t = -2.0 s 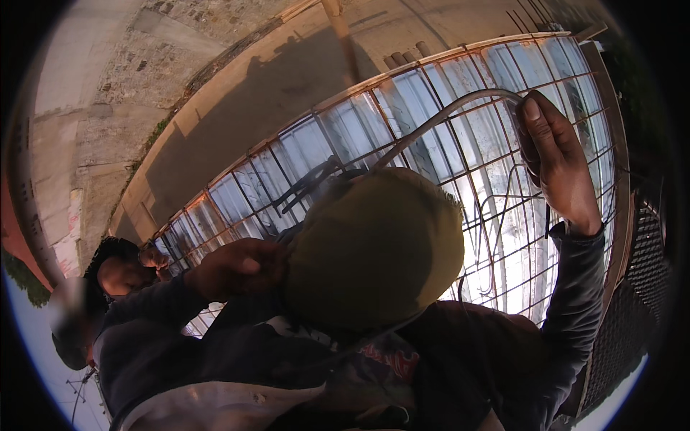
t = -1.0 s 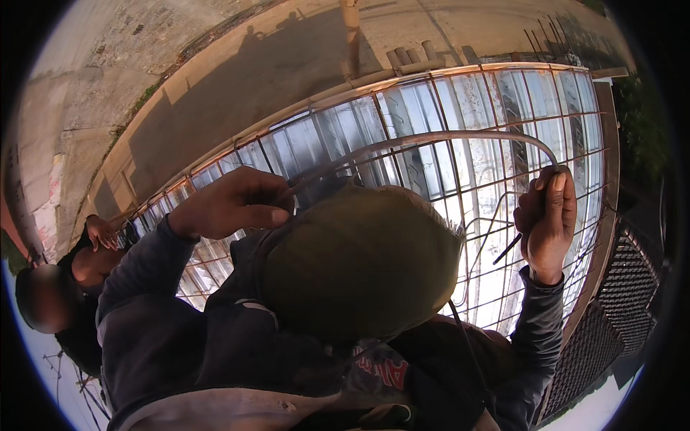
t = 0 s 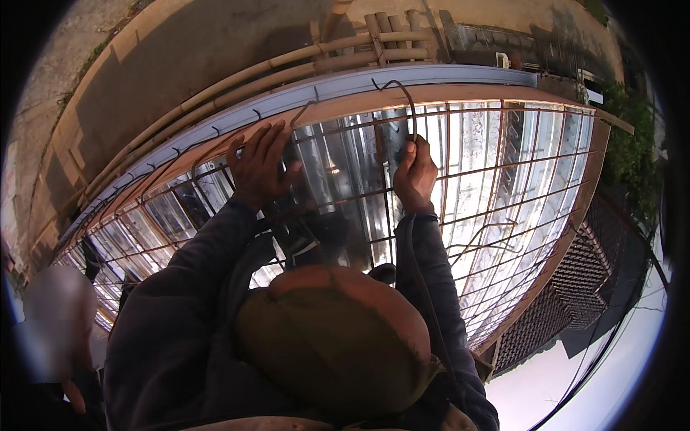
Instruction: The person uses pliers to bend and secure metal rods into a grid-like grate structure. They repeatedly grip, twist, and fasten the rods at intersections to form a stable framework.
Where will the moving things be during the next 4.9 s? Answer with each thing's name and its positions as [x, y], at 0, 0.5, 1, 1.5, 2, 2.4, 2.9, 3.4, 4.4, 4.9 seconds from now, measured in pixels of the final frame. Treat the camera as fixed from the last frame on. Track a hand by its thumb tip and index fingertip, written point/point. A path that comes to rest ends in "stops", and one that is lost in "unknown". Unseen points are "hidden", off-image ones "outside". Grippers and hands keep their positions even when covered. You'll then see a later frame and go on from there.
bent steel rod with hooked end: [414, 124] [395, 124] [407, 127] [421, 232] [367, 309] [367, 320] [366, 317] [405, 124] [397, 132] [412, 154]
left hand: [295, 158]/[284, 128] [294, 158]/[282, 127] [310, 109]/[307, 91] [363, 138]/[340, 112] [305, 292]/[268, 270] [305, 304]/[259, 288] [310, 289]/[260, 267] [358, 187]/[358, 162] [270, 218]/[266, 197] [196, 238]/[183, 236]
right hand: [411, 142]/[410, 134] [396, 136]/[398, 133] [405, 136]/[402, 144] [458, 263]/[477, 251] [402, 324]/[436, 298] [400, 329]/[440, 313] [396, 336]/[437, 318] [400, 131]/[399, 131] [393, 149]/[398, 134] [433, 165]/[441, 143]

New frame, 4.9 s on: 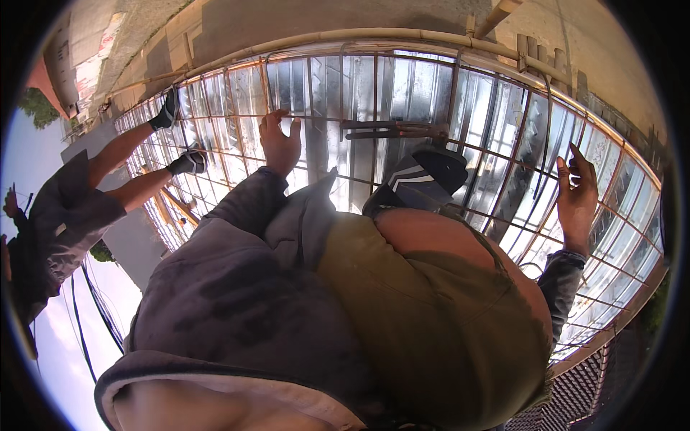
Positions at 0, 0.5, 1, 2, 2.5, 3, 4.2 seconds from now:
thin tie wire: hidden [277, 131] [292, 20] [505, 290] [565, 244] [513, 246] [526, 199]
left hand: [299, 122]/[285, 115] [274, 131]/[272, 127] [292, 36]/[314, 22] [222, 119]/[222, 115] [569, 248]/[598, 222] [505, 242]/[497, 232] [506, 193]/[511, 188]
right hand: [560, 159]/[570, 145] [557, 209]/[565, 192] [563, 248]/[573, 225] [503, 296]/[505, 294] [569, 270]/[569, 267] [502, 272]/[514, 255] [531, 213]/[522, 220]

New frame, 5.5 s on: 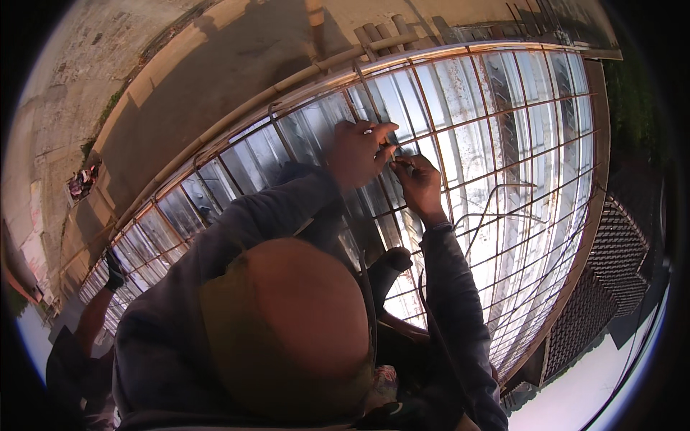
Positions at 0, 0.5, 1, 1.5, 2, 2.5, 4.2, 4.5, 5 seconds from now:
thin tie wire: [392, 157] [403, 150] [400, 179] [386, 168] [376, 154] [380, 147] [379, 147] [380, 145] [387, 147]
left hand: [390, 149]/[391, 136] [390, 154]/[392, 146] [392, 150]/[386, 120] [388, 146]/[395, 116] [386, 144]/[391, 118] [375, 148]/[383, 134] [367, 152]/[371, 133] [369, 149]/[367, 138] [380, 142]/[387, 137]
right hand: [394, 165]/[396, 159] [421, 162]/[426, 158] [411, 186]/[413, 181] [386, 174]/[390, 174] [379, 160]/[382, 158] [385, 156]/[385, 153] [384, 155]/[386, 150] [384, 155]/[386, 150] [384, 161]/[386, 150]

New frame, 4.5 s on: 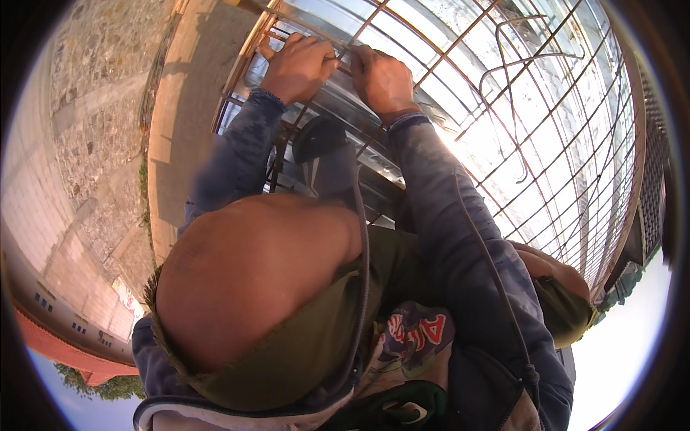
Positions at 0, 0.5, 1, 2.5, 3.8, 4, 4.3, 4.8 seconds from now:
thin tie wire: [343, 52] [347, 49] [350, 47] [369, 35] [342, 61] [322, 45] [324, 26] [365, 61]
left hand: [334, 62]/[328, 54] [334, 48]/[337, 39] [334, 49]/[340, 42] [349, 48]/[349, 41] [347, 61]/[350, 52] [344, 57]/[338, 40] [350, 53]/[328, 33] [351, 51]/[352, 45]
right hand: [352, 58]/[353, 53] [355, 63]/[352, 52] [370, 66]/[370, 64] [385, 49]/[382, 44] [333, 90]/[332, 85] [328, 54]/[332, 55] [324, 22]/[332, 20] [395, 92]/[388, 88]

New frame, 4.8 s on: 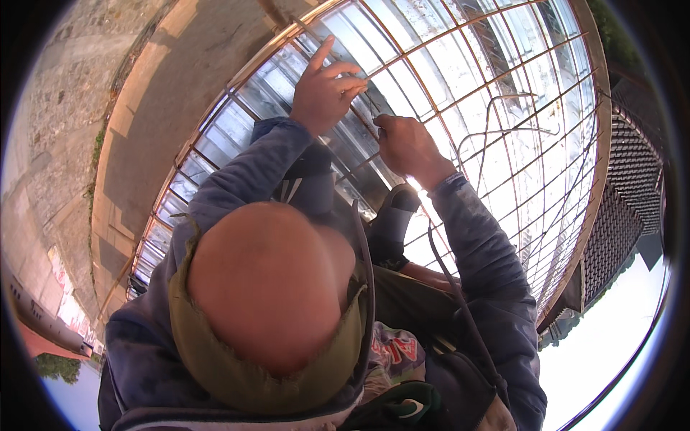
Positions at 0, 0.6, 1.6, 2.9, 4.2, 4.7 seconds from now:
long-handled metal pliers: hidden hidden [401, 84] [403, 113] [399, 92] [404, 92]
thin tie wire: [369, 99] [360, 84] [360, 84] hidden hidden hidden
left hand: [359, 86]/[362, 81] [277, 154]/[268, 126] [369, 113]/[380, 116] [413, 128]/[405, 84] [436, 118]/[437, 105] [433, 115]/[437, 102]
right hand: [387, 135]/[381, 129] [387, 117]/[397, 83] [441, 101]/[442, 89] [421, 115]/[428, 127] [456, 105]/[455, 92] [453, 88]/[454, 112]

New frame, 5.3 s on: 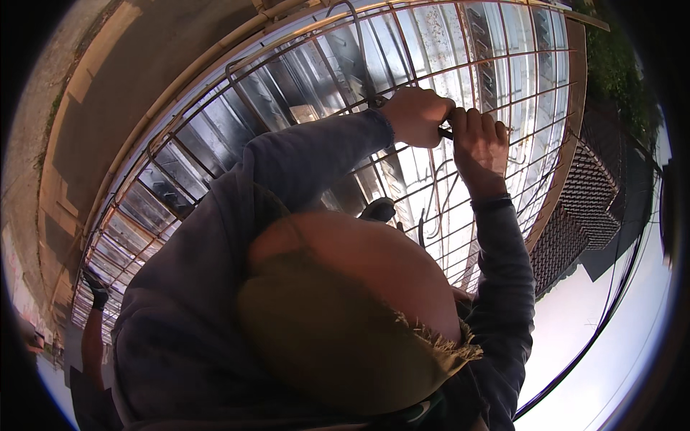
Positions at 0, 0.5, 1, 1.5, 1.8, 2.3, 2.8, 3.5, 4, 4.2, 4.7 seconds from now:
bent steel rod with hooked end: [364, 59] [364, 59] [364, 59] [364, 59] [364, 59] [364, 59] [364, 59] [334, 45] [338, 57] [334, 55] [314, 60]
long-handled metal pliers: [431, 121] [422, 119] [434, 145] [435, 111] [474, 122] [420, 103] [423, 102] stops
thin tie wire: hidden hidden hidden hidden hidden [271, 30] [412, 11] [321, 28] [318, 28] [312, 27] [300, 45]
left hand: [433, 132]/[439, 120] [432, 127]/[429, 124] [428, 170]/[425, 142] [418, 82]/[429, 88] [414, 103]/[411, 106] [273, 22]/[272, 29] [388, 20]/[382, 12] [324, 12]/[316, 11] [317, 14]/[312, 10] [304, 17]/[304, 9] [295, 31]/[289, 23]
right hand: [462, 125]/[461, 118] [454, 127]/[455, 125] [432, 177]/[447, 185] [434, 163]/[434, 126] [470, 171]/[458, 145] [422, 127]/[438, 106] [441, 24]/[424, 19] [338, 53]/[338, 43] [366, 71]/[362, 68] [332, 79]/[329, 83] [312, 61]/[300, 61]

